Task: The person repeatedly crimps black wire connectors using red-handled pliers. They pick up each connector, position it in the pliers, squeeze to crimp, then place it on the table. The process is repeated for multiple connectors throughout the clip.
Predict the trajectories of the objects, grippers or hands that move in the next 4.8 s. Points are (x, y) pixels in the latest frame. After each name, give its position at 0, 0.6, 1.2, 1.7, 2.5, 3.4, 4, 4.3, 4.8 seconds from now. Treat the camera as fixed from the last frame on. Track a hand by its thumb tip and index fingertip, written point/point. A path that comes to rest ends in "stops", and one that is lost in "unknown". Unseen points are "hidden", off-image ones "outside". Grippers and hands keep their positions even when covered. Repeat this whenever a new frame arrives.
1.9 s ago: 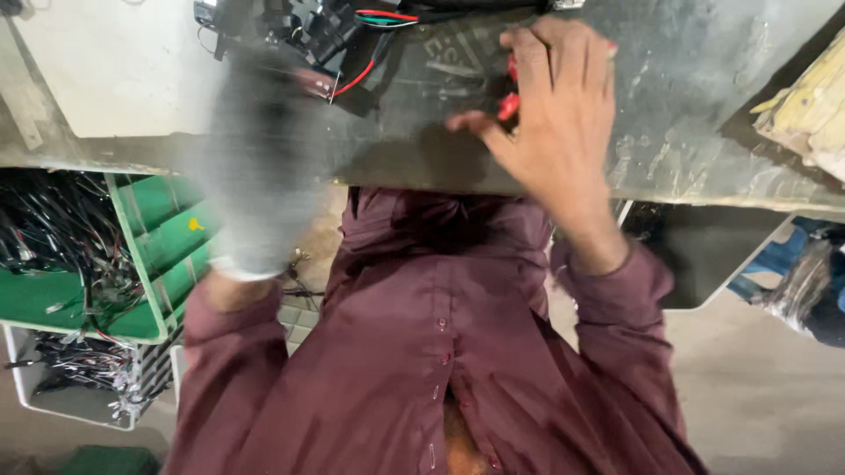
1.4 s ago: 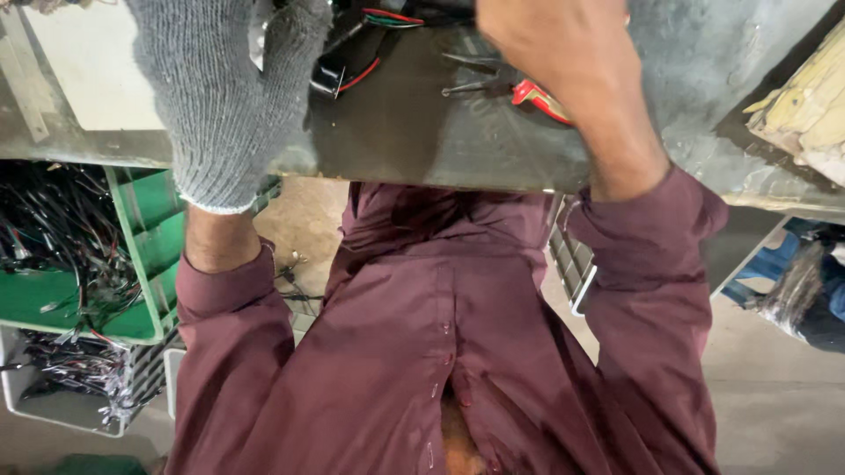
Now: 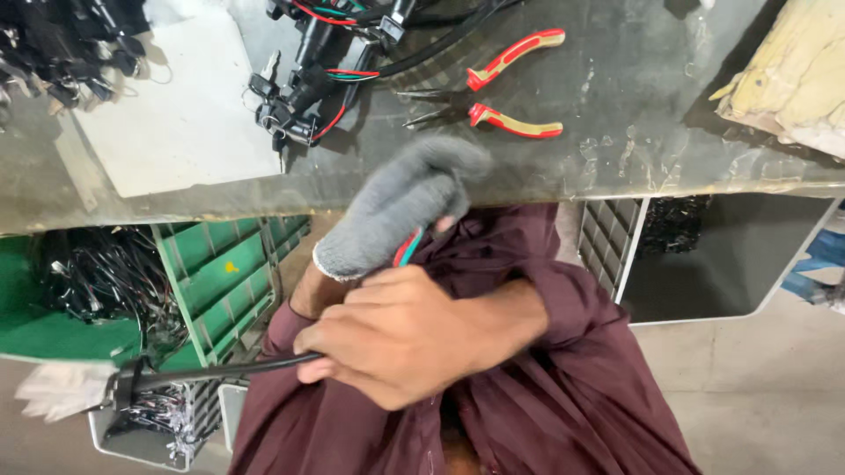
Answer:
black ignition switch with cable: (403, 257) (422, 170) (526, 266) (408, 143) (430, 166) (428, 178) (416, 185) (380, 117) (377, 123)
left hand: (436, 184)/(455, 152) (420, 235)/(414, 154) (517, 296)/(527, 275) (394, 150)/(405, 133) (438, 179)/(390, 102) (430, 188)/(446, 134) (424, 199)/(434, 181) (369, 120)/(388, 99) (387, 139)/(392, 141)
right hand: (299, 367)/(298, 336) (447, 230)/(456, 186) (732, 234)/(732, 202) (458, 172)/(441, 134) (471, 175)/(451, 132) (444, 181)/(427, 168) (439, 202)/(431, 198) (432, 181)/(424, 175) (431, 188)/(414, 180)

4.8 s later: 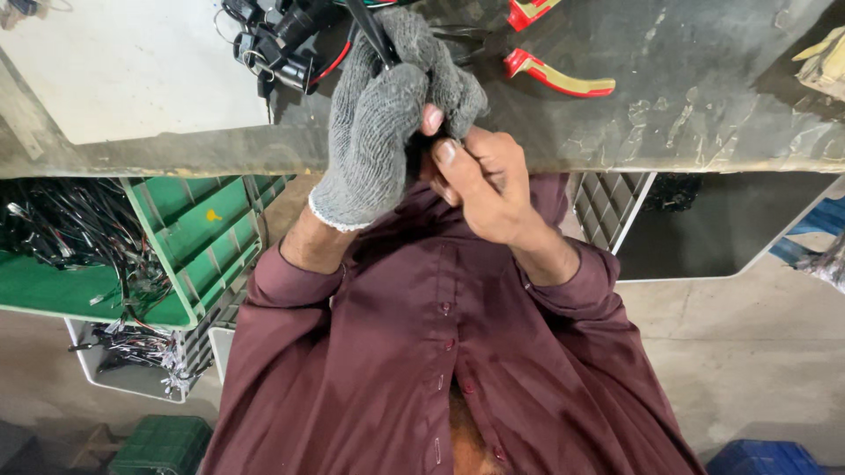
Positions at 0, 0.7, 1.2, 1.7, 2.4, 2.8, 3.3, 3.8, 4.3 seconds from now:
red-handled pliers: (515, 47) (515, 47) (617, 67) (499, 127) (501, 141) (487, 149) (492, 152) (500, 83) (511, 17)
black ignition switch with cable: (391, 63) (363, 40) (454, 125) (449, 160) (451, 139) (456, 125) (455, 181) (410, 107) (344, 23)
left hand: (409, 89)/(413, 90) (361, 85)/(373, 21) (429, 155)/(449, 116) (423, 178)/(437, 97) (441, 169)/(422, 102) (437, 170)/(425, 94) (455, 217)/(461, 111) (393, 139)/(421, 70) (325, 57)/(366, 26)
right hand: (448, 146)/(427, 133) (416, 154)/(447, 110) (509, 112)/(541, 61) (442, 124)/(503, 106) (459, 113)/(501, 110) (470, 156)/(482, 116) (443, 143)/(466, 118) (479, 65)/(495, 40) (394, 143)/(436, 103)

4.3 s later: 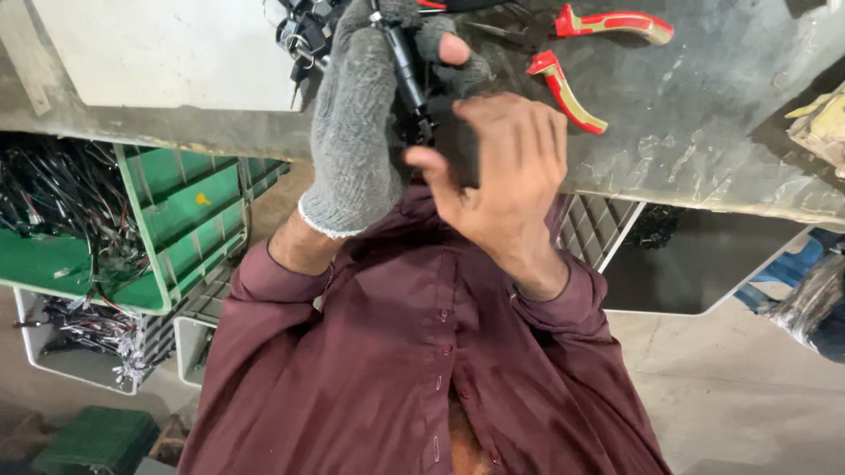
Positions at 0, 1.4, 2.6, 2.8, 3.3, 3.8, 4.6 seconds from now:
black ignition switch with cable: hidden hidden (373, 86) (556, 221) (569, 258) (457, 110) (479, 139)
left hand: (365, 59)/(407, 35) (335, 58)/outside (441, 168)/(446, 156) (530, 259)/(535, 234) (545, 284)/(558, 262) (453, 131)/(476, 100) (488, 156)/(475, 96)

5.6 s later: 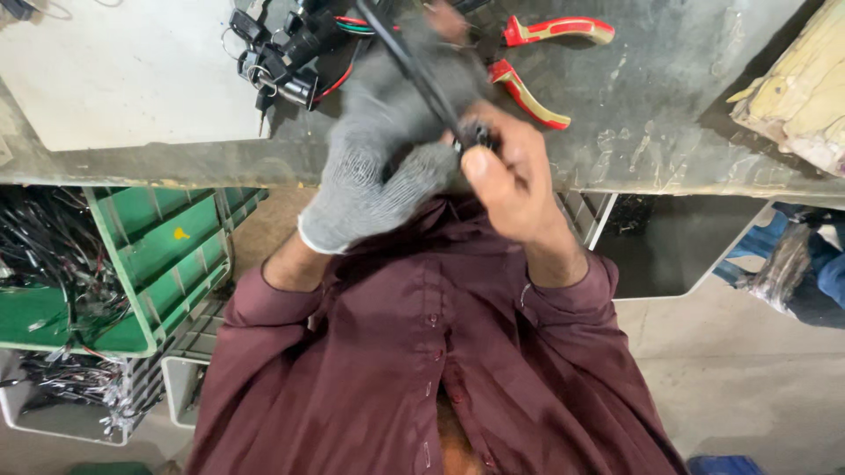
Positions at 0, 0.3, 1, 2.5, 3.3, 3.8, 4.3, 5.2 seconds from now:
red-handled pliers: (507, 55) (507, 55) (507, 55) (488, 149) (497, 171) (493, 100) (506, 64) (506, 64)
black ignition switch with cable: (454, 129) (454, 139) (395, 79) (455, 150) (476, 194) (355, 81) (243, 19) hidden
left hand: (454, 158)/(451, 94) (458, 183)/(482, 132) (391, 110)/(402, 58) (457, 180)/(439, 98) (457, 237)/(491, 145) (362, 130)/(336, 69) (305, 19)/outside (419, 131)/(435, 99)
right hand: (470, 157)/(461, 148) (456, 171)/(451, 141) (442, 143)/(514, 53) (463, 144)/(481, 127) (445, 166)/(474, 143) (465, 121)/(501, 70) (488, 4)/(468, 1) (387, 308)/(385, 275)

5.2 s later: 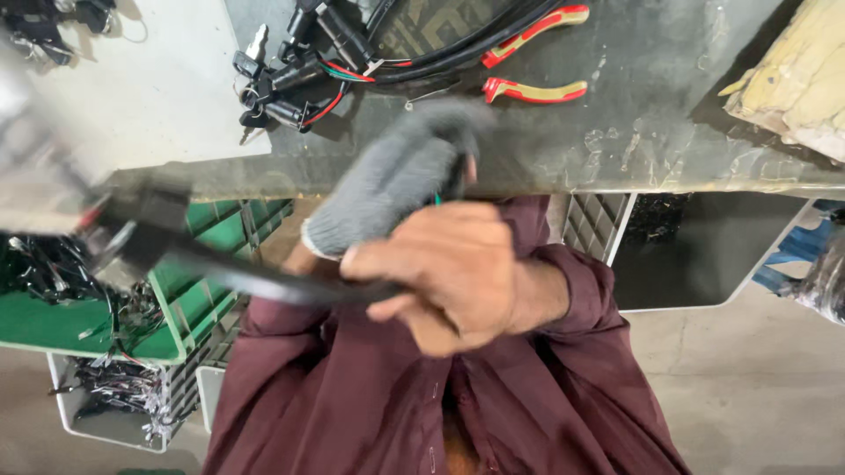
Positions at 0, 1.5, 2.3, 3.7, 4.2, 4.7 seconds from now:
red-handled pliers: (492, 75) (492, 75) (492, 75) (492, 75) (516, 77) (504, 126)
black ignition switch with cable: (376, 284) (421, 127) (441, 164) (444, 95) (428, 128) (449, 173)
left hand: (409, 143)/(424, 114) (400, 139)/(431, 110) (450, 180)/(426, 136) (437, 145)/(443, 71) (424, 158)/(426, 125) (423, 175)/(445, 130)
right hand: (378, 301)/(375, 271) (473, 167)/(462, 133) (464, 178)/(452, 125) (436, 197)/(468, 118) (498, 117)/(547, 53) (494, 129)/(492, 103)

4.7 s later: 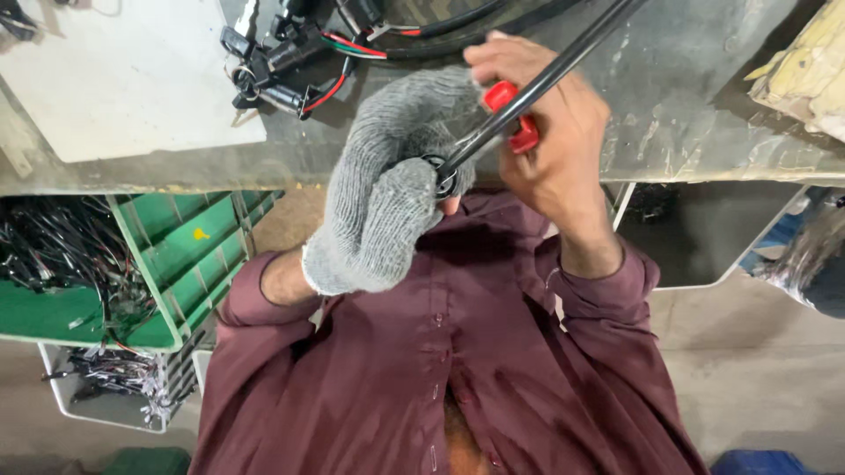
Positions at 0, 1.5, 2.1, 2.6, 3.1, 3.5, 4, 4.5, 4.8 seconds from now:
red-handled pliers: (508, 119) (482, 149) (473, 138) (502, 86) stops
black ignition switch with cable: (449, 166) (444, 138) (440, 128) (123, 57) hidden hidden hidden hidden hidden
black ignition switch with cable: hidden hidden hidden hidden (437, 107) (416, 185) (415, 125) (541, 254) (456, 154)
left hand: (421, 170)/(444, 119) (437, 182)/(432, 100) (439, 163)/(415, 86) (160, 65)/outside (418, 159)/(420, 129) (436, 132)/(439, 94) (394, 145)/(415, 93) (530, 283)/(538, 254) (437, 179)/(452, 199)
right hand: (494, 116)/(493, 88) (446, 138)/(475, 119) (464, 131)/(483, 104) (440, 74)/(443, 13) (569, 22)/outside (382, 269)/(368, 250) (432, 153)/(455, 116) (783, 317)/(758, 285) (580, 77)/(550, 30)

